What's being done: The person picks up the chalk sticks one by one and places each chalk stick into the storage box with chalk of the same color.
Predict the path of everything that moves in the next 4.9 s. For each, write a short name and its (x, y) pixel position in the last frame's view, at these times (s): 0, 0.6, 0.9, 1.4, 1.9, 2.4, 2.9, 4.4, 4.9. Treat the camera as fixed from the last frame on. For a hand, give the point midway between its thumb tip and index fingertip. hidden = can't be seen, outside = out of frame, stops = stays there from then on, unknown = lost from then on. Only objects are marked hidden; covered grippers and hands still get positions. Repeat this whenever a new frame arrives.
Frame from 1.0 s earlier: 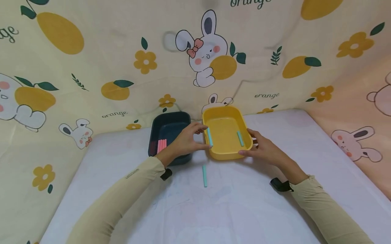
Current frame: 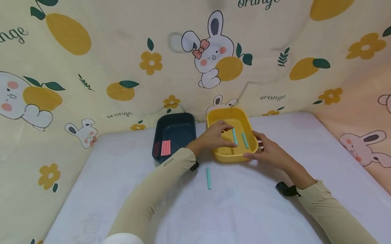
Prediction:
teal chalk stick: (235, 136) (244, 137) (245, 139) (243, 141) stops
left hand: (238, 137) (248, 135) (247, 138) (246, 142) (247, 141) (242, 135) (224, 155) (213, 178) (214, 178)

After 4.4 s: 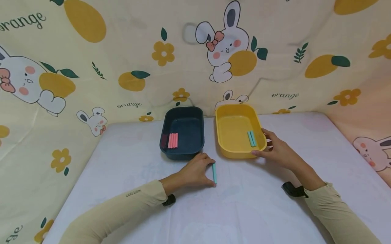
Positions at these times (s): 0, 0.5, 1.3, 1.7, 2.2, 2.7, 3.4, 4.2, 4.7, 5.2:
teal chalk stick: (214, 174) (216, 174) (219, 171) (218, 162) (217, 156) (218, 146) (219, 136) (231, 131) (243, 135) (246, 136)
left hand: (219, 174) (221, 174) (224, 171) (223, 162) (222, 157) (222, 146) (224, 136) (235, 132) (247, 135) (250, 136)

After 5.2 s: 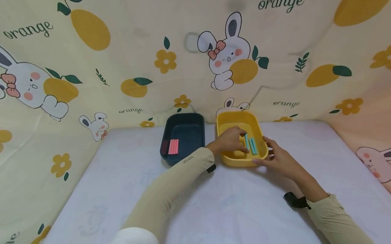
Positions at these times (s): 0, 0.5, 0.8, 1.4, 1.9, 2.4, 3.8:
left hand: (251, 143) (253, 146) (254, 147) (255, 146) (251, 136) (238, 141) (167, 149)

